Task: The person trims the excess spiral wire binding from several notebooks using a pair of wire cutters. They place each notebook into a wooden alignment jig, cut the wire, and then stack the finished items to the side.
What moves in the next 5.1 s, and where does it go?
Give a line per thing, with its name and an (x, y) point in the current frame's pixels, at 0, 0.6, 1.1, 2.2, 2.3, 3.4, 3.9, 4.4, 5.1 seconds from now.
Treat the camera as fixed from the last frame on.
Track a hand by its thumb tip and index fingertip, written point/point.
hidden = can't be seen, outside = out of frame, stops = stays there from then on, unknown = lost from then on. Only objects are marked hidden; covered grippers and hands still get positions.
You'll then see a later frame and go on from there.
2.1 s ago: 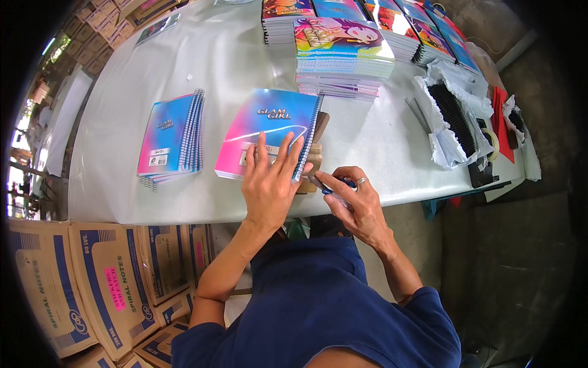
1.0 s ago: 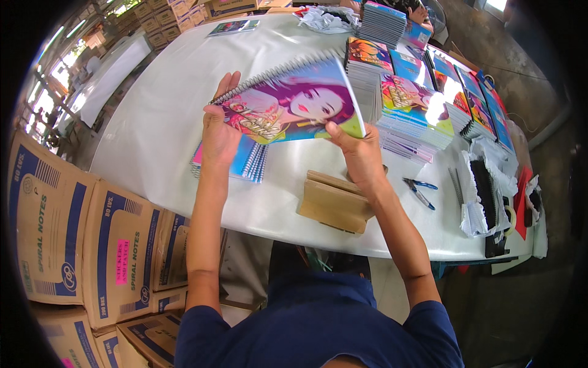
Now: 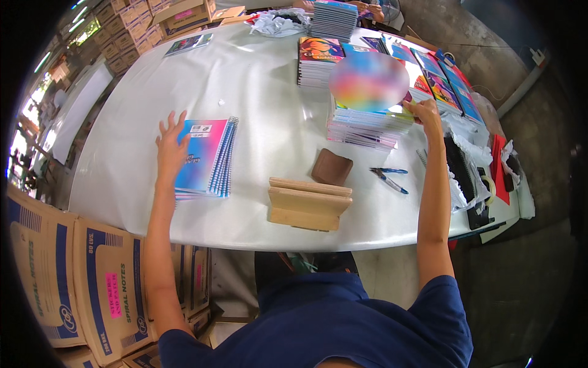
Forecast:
pink and blue Glam Girl notebook: (372, 89) (339, 163) (303, 187) (288, 184) (288, 185) (309, 191) (313, 191) (320, 190) (312, 189)
brown rubber pad: (332, 167) (332, 167) (332, 167) (332, 167) (332, 167) (375, 182) (363, 178) (360, 171) (337, 161)
black spiral wire coil: (423, 159) (423, 159) (423, 159) (402, 197) (402, 198) (392, 197) (383, 197) (371, 190) (348, 182)
left hand: (188, 136)/(184, 112) (293, 145)/(302, 120) (262, 195)/(248, 163) (356, 191)/(362, 169) (355, 192)/(361, 169) (352, 203)/(359, 149) (336, 201)/(346, 148) (328, 199)/(333, 146) (300, 190)/(302, 141)
right hand: (403, 101)/(412, 110) (361, 195)/(370, 177) (377, 181)/(374, 166) (374, 193)/(371, 187) (374, 193)/(371, 188) (403, 185)/(377, 177) (381, 187)/(360, 183) (376, 169)/(352, 173) (341, 167)/(329, 170)

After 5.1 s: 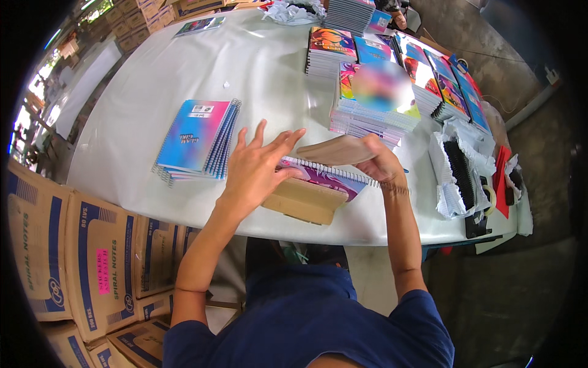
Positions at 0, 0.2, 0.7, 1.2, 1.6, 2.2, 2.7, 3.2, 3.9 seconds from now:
pink and blue Glam Girl notebook: (308, 177) (309, 175) (307, 172) (307, 173) (280, 142) (292, 159) (289, 158) (190, 114) (192, 132)
blue-handled wire cutters: (404, 172) (404, 172) (404, 172) (404, 172) (384, 171) (346, 221) (337, 226) (385, 173) (407, 183)
brown rubber pad: (335, 151) (319, 149) (314, 142) (299, 148) (320, 153) stops
black spiral wire coil: (345, 173) (337, 170) (321, 167) (314, 166) (290, 138) (329, 168) (327, 172) (213, 113) (215, 134)
left hand: (296, 177)/(302, 127) (290, 171)/(278, 114) (277, 164)/(258, 128) (271, 153)/(270, 130) (249, 167)/(262, 118) (318, 196)/(325, 166) (306, 193)/(322, 167) (202, 157)/(199, 122) (284, 138)/(267, 91)
right hand: (339, 157)/(327, 160) (345, 135)/(327, 147) (320, 144)/(309, 153) (305, 156)/(302, 151) (369, 181)/(375, 159) (332, 229)/(336, 207) (331, 225)/(326, 214) (387, 172)/(389, 168) (419, 107)/(426, 112)

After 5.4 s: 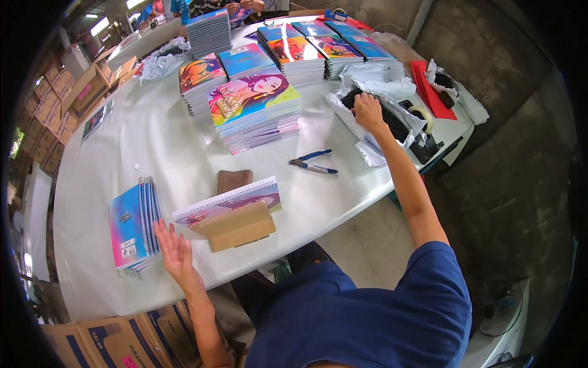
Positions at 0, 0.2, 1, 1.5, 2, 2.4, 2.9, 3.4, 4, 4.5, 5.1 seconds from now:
pink and blue Glam Girl notebook: (230, 204) (230, 204) (213, 210) (210, 213) (222, 215) (220, 211) (225, 209) (225, 209) (227, 206) (234, 203) (231, 202)
brown rubber pad: (234, 181) (234, 181) (234, 181) (234, 181) (234, 181) (254, 170) (279, 172) (265, 177) (264, 162) (238, 177) (220, 182)
black spiral wire coil: hidden hidden (311, 170) (309, 175) (302, 196) (302, 196) (300, 186) (297, 186) (271, 186) (249, 191) (222, 197)
left hand: (187, 238)/(156, 222) (175, 240)/(147, 226) (276, 186)/(271, 160) (275, 195)/(269, 166) (284, 205)/(281, 171) (283, 204)/(274, 157) (268, 199)/(244, 146) (262, 202)/(235, 149) (247, 205)/(214, 155) (234, 208)/(200, 159) (213, 213)/(174, 170)
right hand: (356, 106)/(360, 102) (360, 99)/(360, 95) (295, 172)/(291, 165) (291, 180)/(286, 177) (287, 175)/(284, 176) (259, 182)/(252, 175) (286, 176)/(272, 175) (274, 174)/(265, 175) (262, 175)/(254, 177) (245, 169)/(234, 178) (227, 168)/(220, 177)

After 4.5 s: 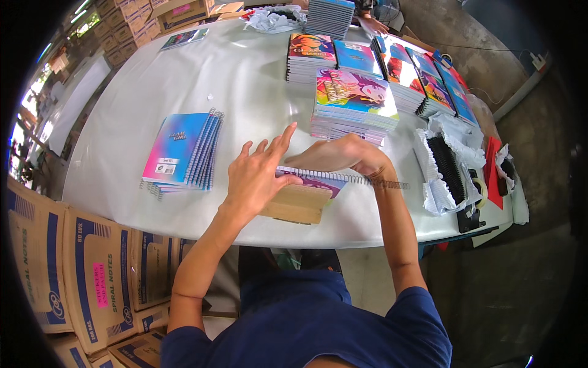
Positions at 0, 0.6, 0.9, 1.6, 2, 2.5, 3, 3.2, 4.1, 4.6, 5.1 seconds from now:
pink and blue Glam Girl notebook: (294, 179) (289, 177) (288, 176) (269, 169) (271, 170) (291, 175) stops
brown rubber pad: (320, 158) (298, 154) (296, 148) (285, 171) (289, 156) (303, 152) (296, 149) (290, 144) (270, 147) (310, 126) (266, 209)
black spiral wire coil: (345, 178) (314, 169) (298, 169) (291, 163) (293, 164) (297, 168) (290, 167) (286, 167) (281, 169) stops
left hand: (296, 184)/(294, 124) (273, 178)/(262, 120) (265, 171)/(232, 132) (262, 163)/(245, 137) (261, 163)/(243, 137) (263, 170)/(239, 137) (253, 168)/(240, 139) (250, 168)/(241, 140) (245, 166)/(244, 144) (233, 160)/(251, 143) (234, 157)/(252, 141)
right hand: (330, 155)/(310, 157) (313, 146)/(296, 149) (305, 147)/(291, 153) (303, 193)/(282, 162) (302, 199)/(285, 171) (313, 142)/(296, 149) (301, 152)/(282, 149) (300, 139)/(283, 144) (271, 143)/(269, 144) (309, 153)/(304, 114) (281, 225)/(260, 199)

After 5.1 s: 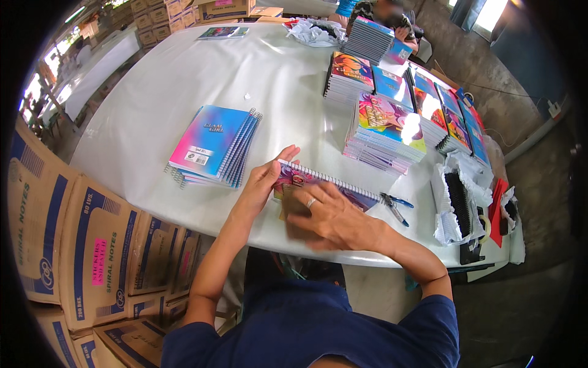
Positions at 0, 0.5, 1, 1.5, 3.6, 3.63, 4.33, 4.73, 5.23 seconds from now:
pink and blue Glam Girl notebook: (323, 185) (324, 188) (316, 163) (310, 172) (210, 134) stops
pink and blue Glam Girl notebook: (391, 121) (391, 121) (391, 121) (391, 121) (391, 121) (391, 121) (398, 118) (360, 179) (337, 191)
brown rubber pad: (301, 216) (317, 159) (329, 168) (339, 175) stops
black spiral wire coil: (329, 179) (329, 179) (322, 140) (343, 183) (185, 129) stops
left hand: (275, 161)/(291, 148) (284, 170)/(273, 140) (279, 118)/(292, 114) (326, 210)/(333, 180) (187, 131)/(185, 121) (189, 136)/(187, 125) (300, 120)/(287, 83) (319, 164)/(328, 147) (305, 181)/(300, 149)
right hand: (312, 233)/(297, 206) (318, 157)/(307, 158) (350, 191)/(352, 172) (390, 208)/(395, 195) (263, 143)/(251, 131) (273, 140)/(264, 126) (424, 131)/(434, 136) (373, 207)/(381, 193) (354, 222)/(355, 207)

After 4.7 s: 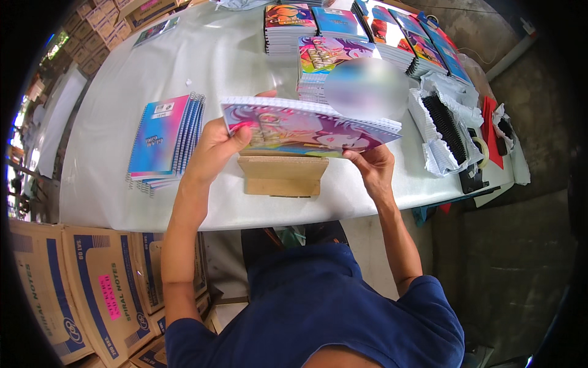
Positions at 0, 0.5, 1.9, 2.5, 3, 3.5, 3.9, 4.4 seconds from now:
pink and blue Glam Girl notebook: (311, 129) (296, 148) (280, 151) (259, 154) (259, 156) (270, 157) (274, 154) (276, 152)
brown rubber pad: (300, 129) (300, 129) (300, 129) (300, 129) (300, 129) (300, 129) (349, 127) (356, 133)
black spiral wire coil: hidden hidden (388, 143) (385, 149) (382, 156) (367, 166) stops
left hand: (254, 127)/(266, 104) (254, 148)/(243, 116) (330, 149)/(331, 106) (327, 154)/(337, 124) (326, 158)/(334, 127) (345, 171)/(353, 133) (326, 162)/(328, 106) (330, 159)/(322, 92)
right hand: (343, 154)/(348, 137) (332, 174)/(328, 158) (364, 138)/(361, 127) (349, 141)/(342, 136) (350, 155)/(348, 146) (335, 133)/(331, 129) (350, 131)/(333, 126) (361, 134)/(342, 132)

